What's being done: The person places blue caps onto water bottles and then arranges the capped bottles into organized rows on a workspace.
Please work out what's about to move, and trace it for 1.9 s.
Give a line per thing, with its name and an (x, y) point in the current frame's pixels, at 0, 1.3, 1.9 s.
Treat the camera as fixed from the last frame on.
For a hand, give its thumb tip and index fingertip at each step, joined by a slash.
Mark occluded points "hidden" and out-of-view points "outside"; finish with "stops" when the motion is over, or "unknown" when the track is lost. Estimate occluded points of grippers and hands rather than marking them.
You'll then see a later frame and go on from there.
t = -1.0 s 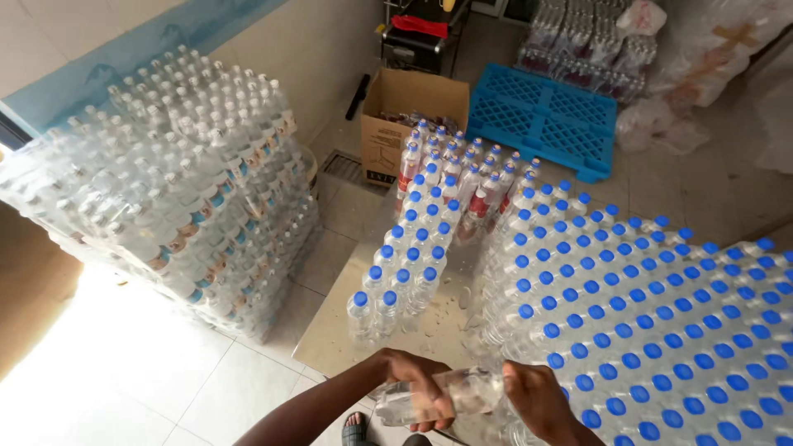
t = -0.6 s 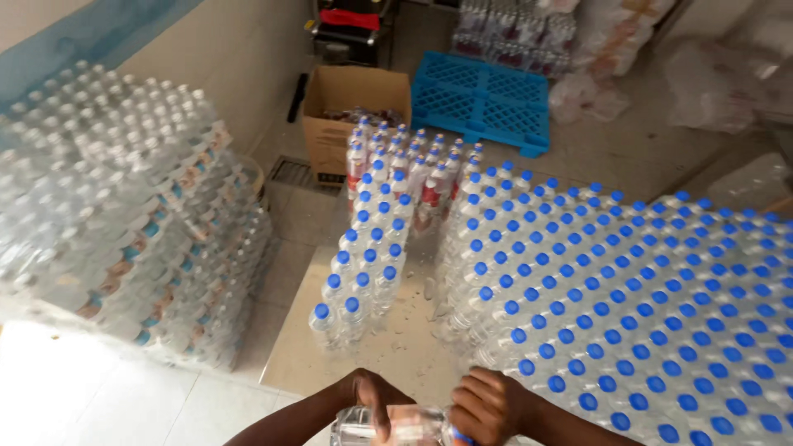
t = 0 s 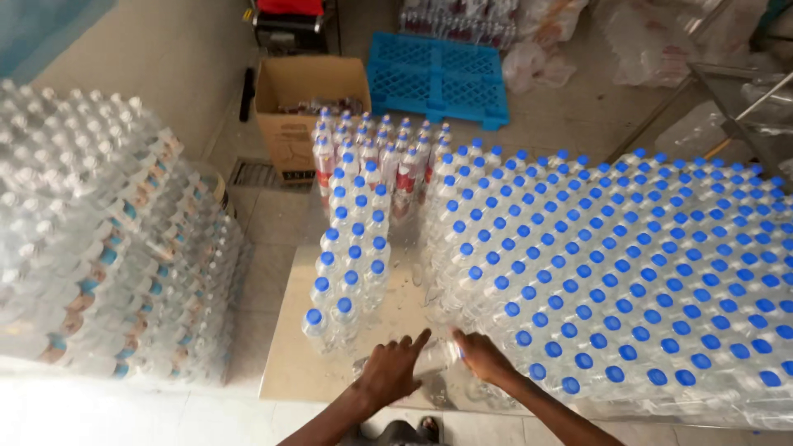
clear water bottle with blue cap: (419, 359) (371, 305) (371, 305)
clear water bottle with blue cap: hidden (459, 289) (436, 318)
left hand: (421, 382)/(428, 329) (424, 375)/(420, 356) (457, 349)/(432, 328)
right hand: (453, 330)/(450, 336) (463, 293)/(462, 270) (461, 319)/(462, 288)

